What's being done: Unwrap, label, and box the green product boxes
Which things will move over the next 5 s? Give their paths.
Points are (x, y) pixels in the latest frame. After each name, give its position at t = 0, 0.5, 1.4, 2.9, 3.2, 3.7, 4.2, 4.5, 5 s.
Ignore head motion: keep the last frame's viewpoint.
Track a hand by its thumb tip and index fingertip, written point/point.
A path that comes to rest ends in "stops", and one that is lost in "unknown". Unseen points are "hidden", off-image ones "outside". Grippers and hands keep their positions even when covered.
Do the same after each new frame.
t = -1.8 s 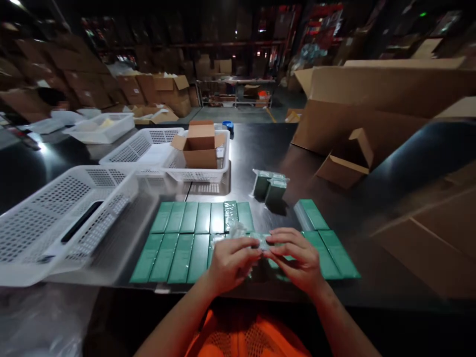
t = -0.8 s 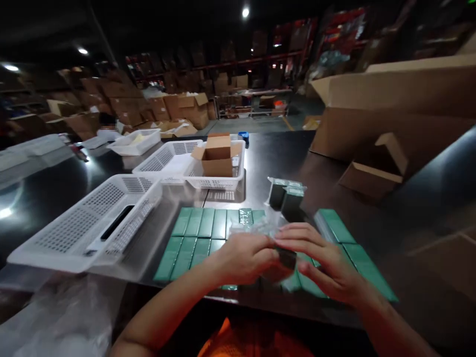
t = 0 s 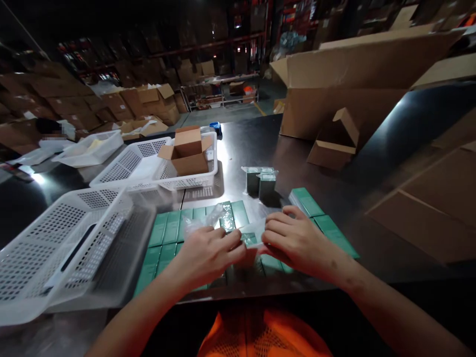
green product box: (249, 243) (237, 235) (235, 240) (258, 207) (253, 214) stops
green product box: (266, 186) (266, 186) (266, 186) (266, 186) (266, 186) (264, 192) (245, 248) (244, 245) (243, 244)
clear plastic wrapper: (216, 218) (216, 225) (224, 254) (229, 305) (216, 289) (213, 290) (234, 259) hidden hidden
left hand: (232, 245)/(237, 248) (229, 245)/(230, 250) (228, 256)/(222, 244) (238, 308)/(233, 295) (216, 293)/(209, 315) (225, 272)/(232, 277) (238, 256)/(240, 240) (236, 257)/(239, 246) (235, 257)/(235, 250)
right hand: (259, 246)/(267, 245) (251, 251)/(242, 251) (241, 242)/(239, 225) (254, 190)/(259, 186) (251, 203)/(253, 202) (269, 195)/(270, 185) (249, 256)/(246, 227) (245, 252)/(241, 238) (242, 258)/(239, 230)

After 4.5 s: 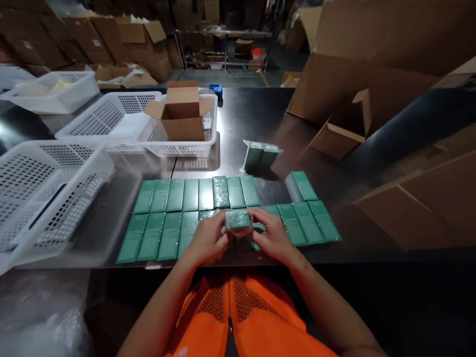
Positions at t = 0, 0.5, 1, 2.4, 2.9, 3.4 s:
green product box: (238, 220) (236, 219) (233, 226) hidden (263, 189) (263, 189)
green product box: (268, 159) (268, 159) (268, 159) (268, 159) (268, 159) (279, 157)
left hand: (230, 232)/(233, 221) (228, 231)/(228, 224) (229, 236)/(232, 226) outside unknown
right hand: (241, 228)/(237, 214) (237, 234)/(238, 206) (241, 242)/(241, 221) unknown

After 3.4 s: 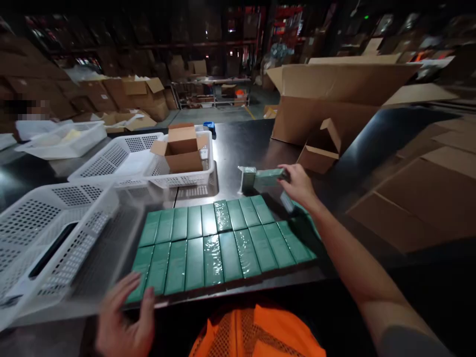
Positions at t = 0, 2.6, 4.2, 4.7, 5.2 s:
green product box: (269, 178) hidden (279, 206) stops
green product box: (248, 180) (238, 194) (286, 191) (283, 192) (298, 202)
left hand: (173, 275)/(165, 259) (159, 264)/(144, 245) unknown
right hand: (276, 180)/(274, 169) (242, 199)/(240, 191) (277, 175)/(280, 176) (275, 176)/(276, 180) (281, 184)/(279, 179)

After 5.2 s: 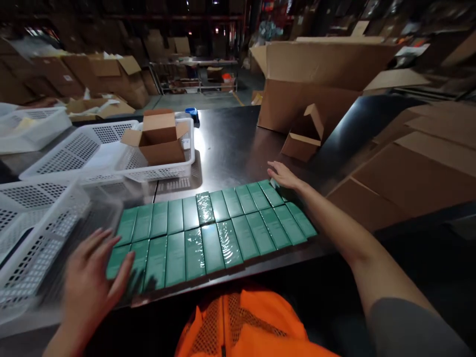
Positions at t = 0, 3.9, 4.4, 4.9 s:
green product box: (281, 189) (294, 187) stops
left hand: (146, 243)/(138, 222) (112, 200)/(122, 198) (138, 203)/(138, 201) (143, 204)/(146, 209)

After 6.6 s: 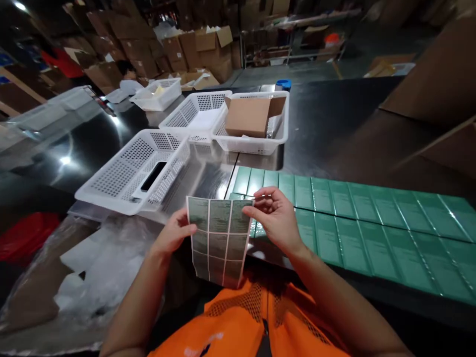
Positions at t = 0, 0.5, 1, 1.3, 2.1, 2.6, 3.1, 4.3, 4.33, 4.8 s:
sheet of green labels: (219, 239) (220, 235) (220, 234) (214, 239) (201, 273) (212, 268) (214, 266) (210, 236) (211, 236) (216, 233)
green label sticker: hidden hidden hidden (237, 228) (231, 211) (232, 214) (232, 215) (233, 211) stops
green label sticker: hidden hidden hidden hidden hidden hidden hidden (215, 239) (216, 239) (236, 237)
left hand: (199, 226)/(203, 213) (200, 222)/(193, 219) (199, 222)/(191, 210) (195, 223)/(192, 221) (218, 219)/(221, 225) (225, 220)/(220, 231) (226, 220)/(220, 231) (182, 204)/(191, 221) (185, 204)/(193, 221) (197, 202)/(199, 221)
right hand: (242, 208)/(253, 197) (241, 219)/(242, 215) (243, 220)/(243, 204) (241, 231)/(239, 232) (233, 199)/(237, 201) (233, 201)/(237, 205) (233, 201)/(237, 205) (220, 245)/(223, 233) (222, 244)/(224, 231) (231, 242)/(225, 246)

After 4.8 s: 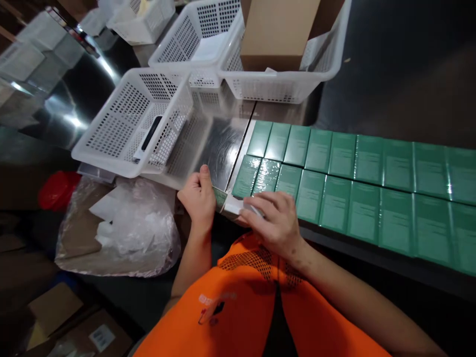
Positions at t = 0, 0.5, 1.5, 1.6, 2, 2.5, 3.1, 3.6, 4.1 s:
sheet of green labels: (227, 203) (225, 245) (237, 238) (237, 238) (239, 238) (240, 217) (252, 218) (242, 195) (231, 214)
green label sticker: (251, 208) (268, 183) (265, 185) (264, 185) (265, 185) stops
left hand: (203, 166)/(206, 189) (241, 186)/(245, 189) (258, 194)/(248, 205) (258, 194)/(248, 205) (257, 193)/(248, 204) (217, 170)/(219, 183) (246, 193)/(242, 192) unknown
right hand: (245, 214)/(238, 217) (281, 168)/(285, 176) (270, 172)/(275, 177) (269, 172)/(275, 177) (269, 173)/(275, 177) (259, 198)/(266, 179) (265, 203)/(257, 197) (239, 213)/(240, 201) (314, 292)/(299, 270)

